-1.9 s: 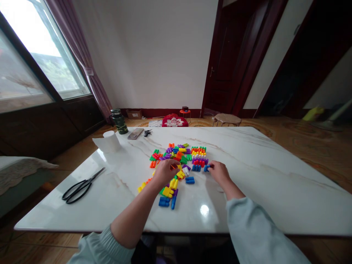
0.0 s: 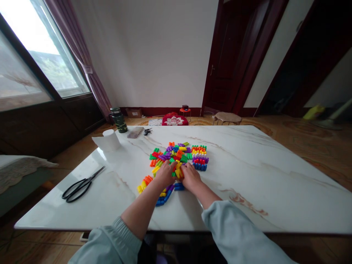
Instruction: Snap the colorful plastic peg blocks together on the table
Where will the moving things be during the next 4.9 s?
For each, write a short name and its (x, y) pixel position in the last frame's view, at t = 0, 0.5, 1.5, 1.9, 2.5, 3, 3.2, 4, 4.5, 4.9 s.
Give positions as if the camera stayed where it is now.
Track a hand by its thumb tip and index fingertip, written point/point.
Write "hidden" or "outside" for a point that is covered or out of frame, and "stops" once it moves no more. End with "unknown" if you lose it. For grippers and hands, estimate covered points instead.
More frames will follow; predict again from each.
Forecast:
yellow peg block: (178, 172) (177, 174) (177, 172) (176, 170) (182, 175) (180, 181) stops
white peg block: hidden hidden hidden hidden hidden (190, 174) (190, 174) (184, 175) (185, 175) (186, 166)
left hand: (175, 179)/(177, 163) (175, 179)/(178, 166) (173, 175)/(177, 168) (172, 172)/(177, 165) (159, 172)/(165, 168) (171, 179)/(175, 172) (174, 181)/(176, 172) (171, 166)/(171, 172) (171, 165)/(168, 172) (174, 173)/(173, 165)
right hand: (180, 179)/(180, 169) (176, 180)/(177, 167) (177, 176)/(176, 168) (179, 172)/(177, 167) (185, 177)/(184, 170) (191, 176)/(189, 172) (191, 176)/(190, 171) (192, 174)/(186, 171) (187, 179)/(184, 172) (185, 173)/(184, 166)

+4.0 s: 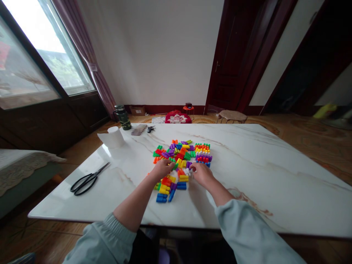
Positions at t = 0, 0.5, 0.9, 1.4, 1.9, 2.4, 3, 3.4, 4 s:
white peg block: (188, 172) (188, 173) (189, 164) (182, 166) (184, 164) (191, 170) (188, 171) (188, 171) hidden
olive green peg block: hidden hidden hidden hidden hidden (159, 174) (160, 171) (161, 165) (179, 162)
left hand: (175, 163)/(174, 169) (174, 163)/(171, 169) (177, 170)/(177, 163) (182, 166)/(183, 164) (181, 166)/(181, 166) (163, 161)/(165, 161) (160, 175)/(162, 167) (161, 168)/(162, 160) (182, 164)/(181, 159)
right hand: (196, 172)/(189, 168) (190, 176)/(187, 170) (189, 170)/(187, 164) (183, 167)/(182, 165) (187, 163)/(185, 164) (192, 170)/(192, 172) (191, 170)/(189, 171) (191, 169)/(188, 170) (180, 164)/(181, 165)

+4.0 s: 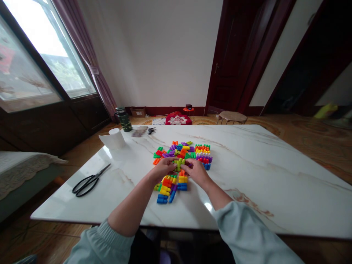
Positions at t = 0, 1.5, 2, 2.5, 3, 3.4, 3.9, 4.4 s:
olive green peg block: (179, 164) (198, 168) hidden hidden hidden (198, 167) stops
olive green peg block: (176, 164) (175, 160) (182, 164) (183, 164) (185, 164) (202, 167) (203, 168) (206, 168)
left hand: (182, 165)/(181, 160) (181, 163)/(178, 159) (185, 167)/(182, 162) (186, 162)/(183, 163) (185, 165)/(183, 166) (183, 162)/(180, 163) (182, 162)/(179, 163) (164, 159)/(166, 158)
right hand: (181, 165)/(181, 166) (202, 168)/(200, 166) (183, 171)/(182, 165) (182, 169)/(179, 160) (188, 164)/(187, 163) (204, 169)/(201, 167) (208, 169)/(206, 167) (210, 167)/(208, 166)

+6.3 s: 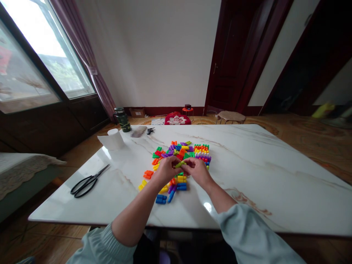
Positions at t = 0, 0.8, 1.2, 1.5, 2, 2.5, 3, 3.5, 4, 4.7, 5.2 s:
olive green peg block: (180, 164) (212, 167) (209, 167) stops
left hand: (182, 169)/(180, 167) (179, 166)/(181, 164) (179, 166)/(180, 165) (179, 166)/(181, 165) (179, 166)/(181, 165) (177, 167)/(179, 166) (171, 183)/(174, 172) (168, 180)/(172, 173) (169, 174)/(171, 170) (171, 176)/(174, 167) (175, 185)/(176, 176)
right hand: (179, 164)/(181, 164) (217, 168)/(214, 166) (211, 171)/(210, 164) (206, 172)/(210, 162) (206, 169)/(207, 160) (208, 168)/(213, 159) (190, 179)/(187, 173) (187, 181)/(184, 176) (188, 181)/(184, 177) (185, 171)/(183, 166) (179, 162)/(177, 159)

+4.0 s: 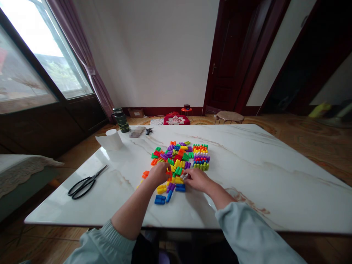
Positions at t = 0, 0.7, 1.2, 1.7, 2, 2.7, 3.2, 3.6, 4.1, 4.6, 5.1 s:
left hand: (168, 174)/(170, 170) (169, 176)/(173, 167) (174, 186)/(175, 176) (176, 191)/(175, 177) (174, 190)/(175, 177) (178, 192)/(175, 174) (176, 193)/(174, 175) (175, 192)/(174, 176) (174, 192)/(174, 175) (172, 192)/(174, 176) (171, 179)/(175, 169)
right hand: (187, 181)/(182, 177) (183, 171)/(182, 166) (177, 162)/(176, 159) (174, 156)/(174, 147) (176, 154)/(173, 147) (179, 185)/(178, 173) (180, 187)/(178, 174) (180, 187)/(177, 174) stops

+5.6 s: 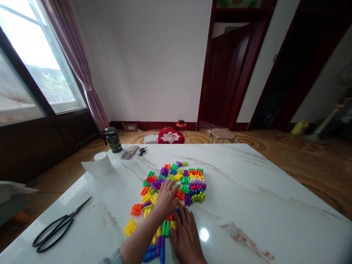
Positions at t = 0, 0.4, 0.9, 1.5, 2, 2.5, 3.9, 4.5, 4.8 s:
red peg block: hidden hidden (169, 195) (169, 195) (169, 195) (169, 195) (177, 193) (171, 200) (172, 207)
left hand: (175, 199)/(180, 186) (178, 195)/(180, 189) (165, 177)/(168, 171) (152, 186)/(156, 183) (169, 187)/(172, 187) (173, 202)/(170, 191) (177, 195)/(180, 190) (166, 199)/(169, 194) (163, 209)/(168, 199)

